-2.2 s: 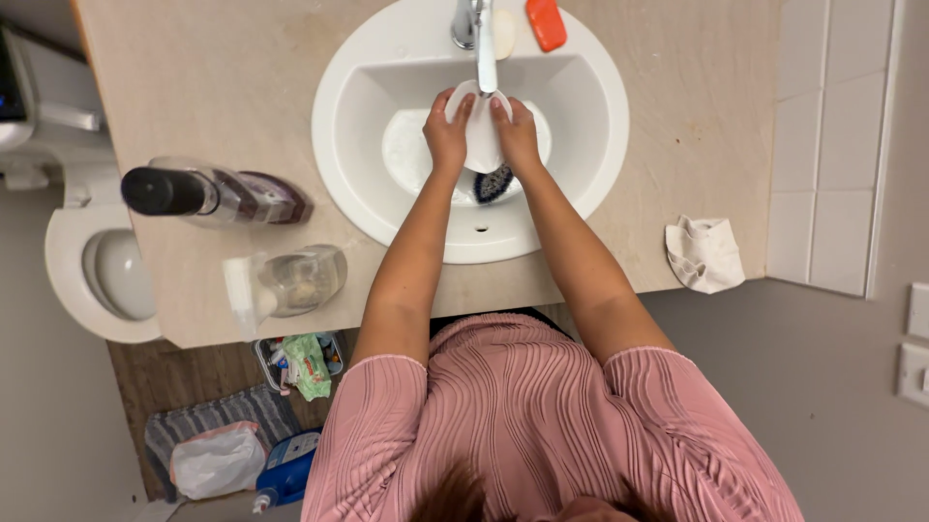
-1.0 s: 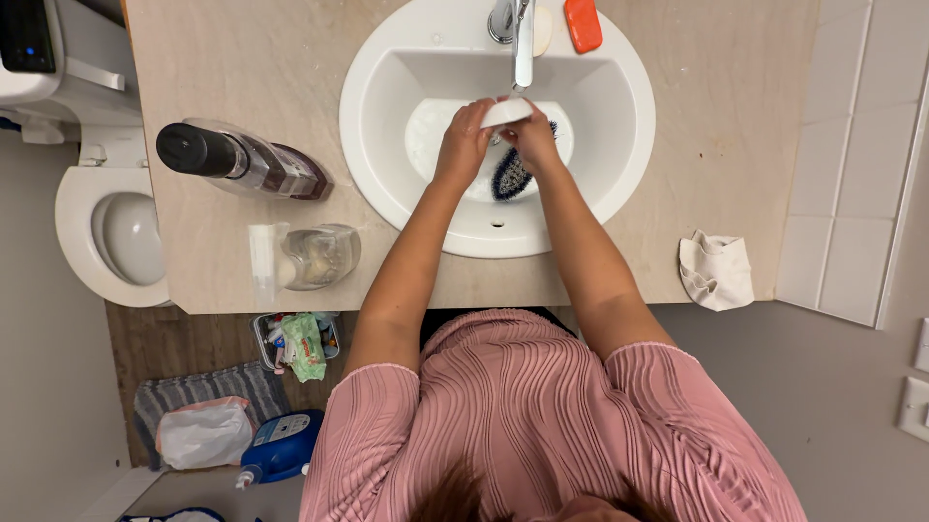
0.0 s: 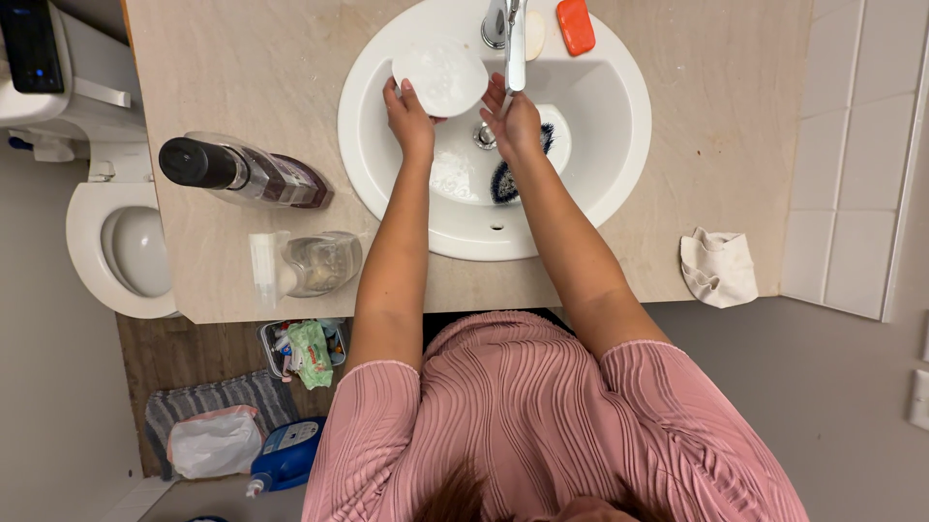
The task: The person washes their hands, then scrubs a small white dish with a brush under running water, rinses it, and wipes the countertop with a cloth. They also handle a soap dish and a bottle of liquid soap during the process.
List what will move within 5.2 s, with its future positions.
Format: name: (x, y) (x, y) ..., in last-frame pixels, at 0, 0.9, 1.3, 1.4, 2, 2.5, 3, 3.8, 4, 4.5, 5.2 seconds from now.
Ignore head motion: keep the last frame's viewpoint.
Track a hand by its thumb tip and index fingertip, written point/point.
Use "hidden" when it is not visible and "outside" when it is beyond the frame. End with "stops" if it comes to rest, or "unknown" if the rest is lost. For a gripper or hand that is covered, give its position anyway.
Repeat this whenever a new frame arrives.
small white dish: (440, 77) (445, 58) (441, 59) (433, 54) (433, 20) (427, 29) (420, 21) (413, 13) stops
cream oval soap bar: (534, 35) (534, 35) (530, 18) (530, 18) (532, 10) (525, 9) (494, 19) (445, 34) (443, 35) (420, 24) (420, 24)
orange soap bar: (575, 26) (575, 26) (575, 26) (575, 26) (575, 26) (575, 26) (575, 26) (575, 26) (575, 26) (575, 26) outside
left hand: (405, 81)/(394, 76) (412, 70)/(400, 61) (407, 75)/(398, 68) (401, 70)/(393, 65) (404, 46)/(383, 28) (398, 55)/(391, 56) (398, 49)/(395, 64) (408, 71)/(419, 63) (412, 70)/(418, 65) (418, 78)/(422, 79) (450, 103)/(455, 101)
right hand: (515, 87)/(493, 75) (526, 43)/(545, 37) (520, 38)/(548, 18) (527, 37)/(549, 18) (525, 33)/(544, 13) (526, 35)/outside (525, 25)/(524, 18) (444, 31)/(447, 41) (442, 35)/(459, 32) (533, 96)/(533, 105) (556, 15)/outside

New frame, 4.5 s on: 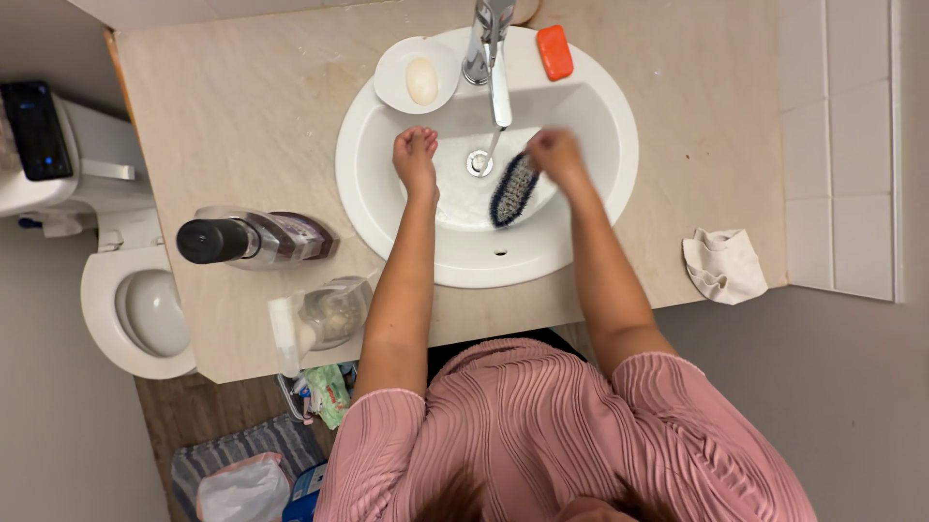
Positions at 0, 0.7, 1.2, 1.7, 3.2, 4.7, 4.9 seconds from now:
orange soap bar: (555, 52) (541, 42) (486, 163) (416, 90) (397, 62) stops
chrome faucet lever: (493, 17) (493, 17) (493, 17) (493, 17) (493, 17) (493, 17) (468, 48)
left hand: (418, 129)/(422, 129) (450, 147)/(454, 144) (445, 141)/(439, 132) (440, 145)/(434, 136) (485, 128)/(478, 119) (474, 144)/(482, 148) (477, 135)/(487, 133)
right hand: (529, 134)/(529, 142) (542, 58)/(544, 25) (486, 154)/(484, 136) (436, 92)/(416, 69) (497, 137)/(483, 138) (498, 73)/(496, 65) (462, 53)/(455, 35)

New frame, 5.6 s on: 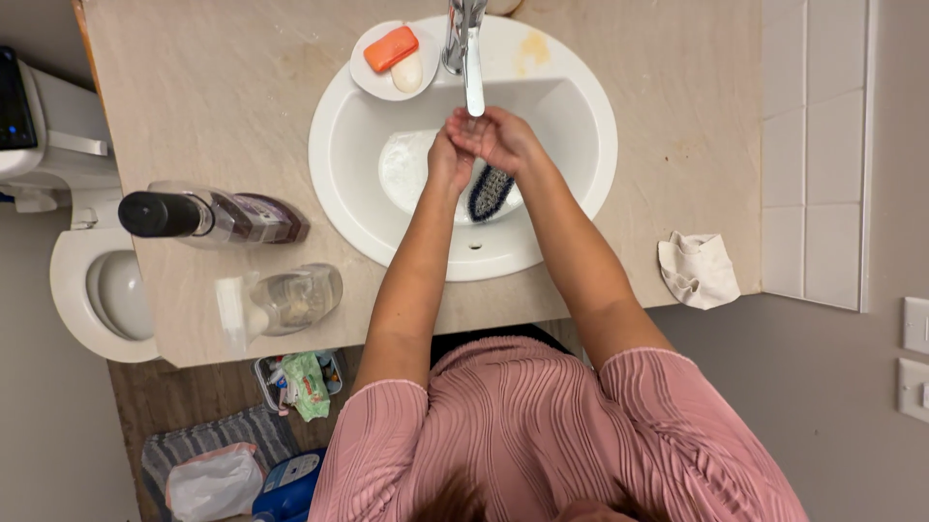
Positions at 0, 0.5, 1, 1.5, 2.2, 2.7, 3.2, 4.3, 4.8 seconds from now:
left hand: (447, 121)/(464, 115) (452, 118)/(471, 113) (447, 118)/(468, 113) (436, 133)/(462, 126) (452, 134)/(469, 126) (430, 138)/(456, 126) (411, 139)/(430, 130) (421, 136)/(442, 120) (437, 127)/(453, 114)
right hand: (488, 102)/(466, 109) (548, 11)/(539, 32) (512, 66)/(517, 30) (508, 45)/(521, 4) (487, 96)/(464, 97) (520, 62)/(542, 30) (466, 123)/(447, 120) (465, 123)/(450, 122) (573, 41)/(578, 21)

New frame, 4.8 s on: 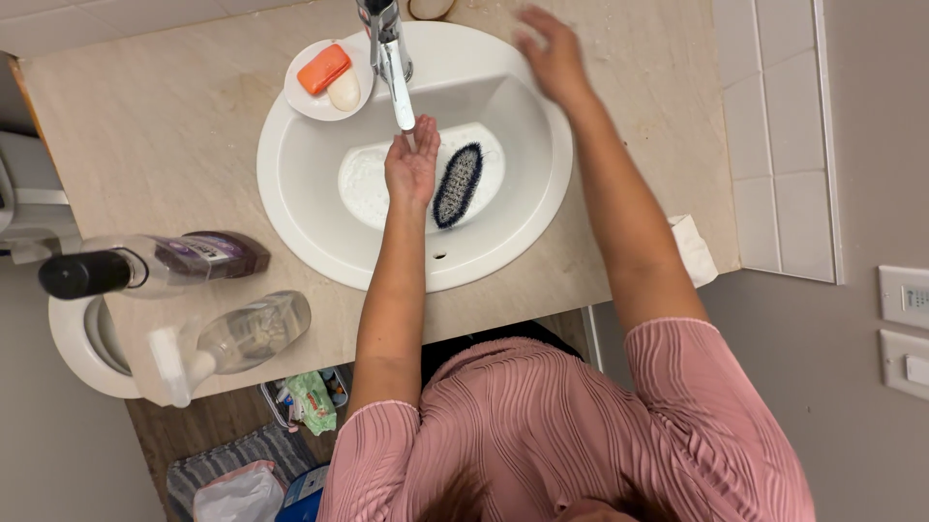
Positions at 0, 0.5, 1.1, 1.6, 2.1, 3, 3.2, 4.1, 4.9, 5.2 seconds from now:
white cloth: (694, 251) (694, 251) (694, 251) (767, 244) (722, 203) (738, 113) (660, 109) (575, 124) (685, 27) (620, 56)
chrome faucet lever: (377, 13) (389, 64) (375, 22) stops
left hand: (396, 137)/(411, 121) (409, 123)/(422, 133) (435, 166)/(425, 156) (494, 156)/(493, 159) (523, 157)/(525, 158) (487, 169)/(489, 170) (492, 159)/(495, 158) (557, 126)/(560, 97) (468, 139)/(476, 130) (471, 142)/(478, 134)
right hand: (520, 33)/(523, 12) (375, 61)/(375, 58) (619, 200)/(639, 177) (751, 241)/(763, 251) (718, 207)/(741, 204) (755, 104)/(753, 102) (709, 81)/(686, 69) (599, 102)/(588, 89) (664, 61)/(677, 27) (613, 87)/(613, 52)

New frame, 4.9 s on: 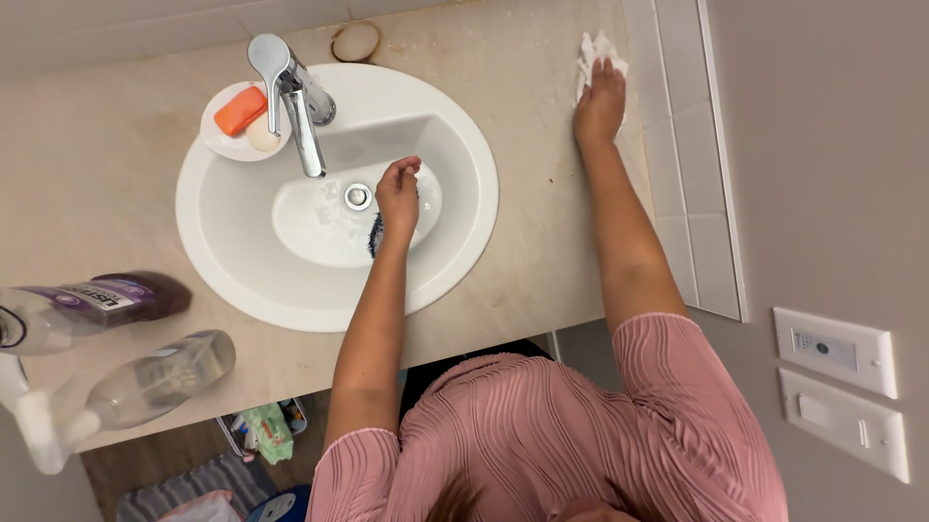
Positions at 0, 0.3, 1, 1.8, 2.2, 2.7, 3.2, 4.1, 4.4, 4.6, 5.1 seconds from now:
white cloth: (599, 62) (545, 89) (462, 129) (599, 49) (595, 7) (488, 31) (442, 81) outside outside (475, 8) (441, 69)
left hand: (408, 169)/(416, 161) (412, 172)/(419, 164) (410, 181)/(417, 173) (415, 137)/(412, 119) (407, 138)/(398, 116) (407, 140)/(399, 119) (407, 150)/(400, 127) (401, 129)/(397, 106) (398, 129)/(392, 106) (397, 127)/(388, 101) (396, 142)/(376, 114)
right hand: (589, 91)/(596, 61) (545, 116)/(541, 84) (484, 143)/(465, 125) (579, 71)/(603, 51) (588, 37)/(596, 5) (505, 55)/(487, 34) (460, 96)/(443, 77) (584, 1)/outside (512, 8)/outside (483, 23)/(479, 3) (455, 79)/(443, 64)

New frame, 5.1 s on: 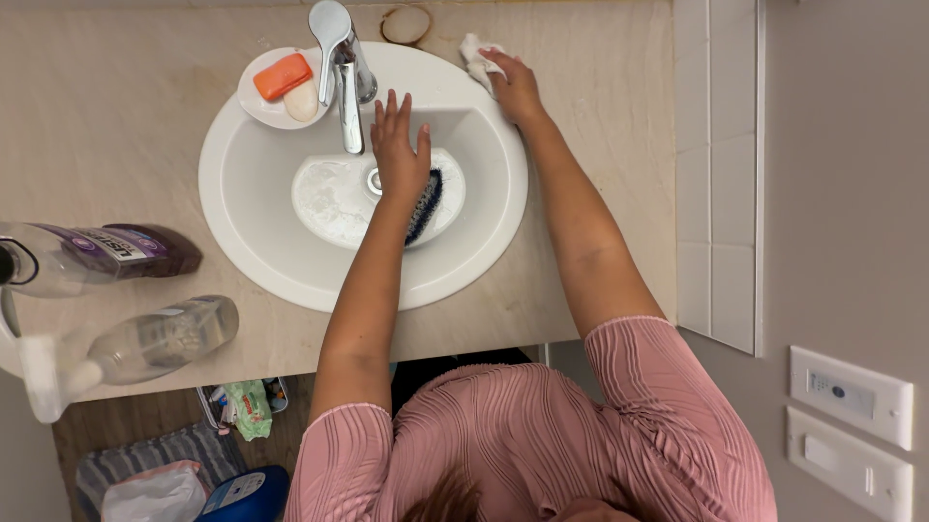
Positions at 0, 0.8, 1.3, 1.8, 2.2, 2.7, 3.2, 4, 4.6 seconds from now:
white cloth: (482, 61) (641, 161) (563, 170) (515, 154) (447, 154) (587, 213) (627, 252) (504, 200) (429, 196)
left hand: (424, 129)/(409, 97) (422, 162)/(412, 134) (425, 173)/(418, 145) (421, 178)/(414, 150) (421, 180)/(417, 152) (414, 179)/(412, 153) (422, 195)/(421, 171) (411, 201)/(411, 179) (402, 181)/(405, 163)
right hand: (494, 73)/(484, 55) (643, 176)/(651, 155) (551, 193)/(568, 171) (515, 172)/(525, 157) (458, 178)/(466, 157) (608, 220)/(611, 212) (618, 260)/(646, 245) (496, 215)/(513, 195) (443, 180)/(441, 167)

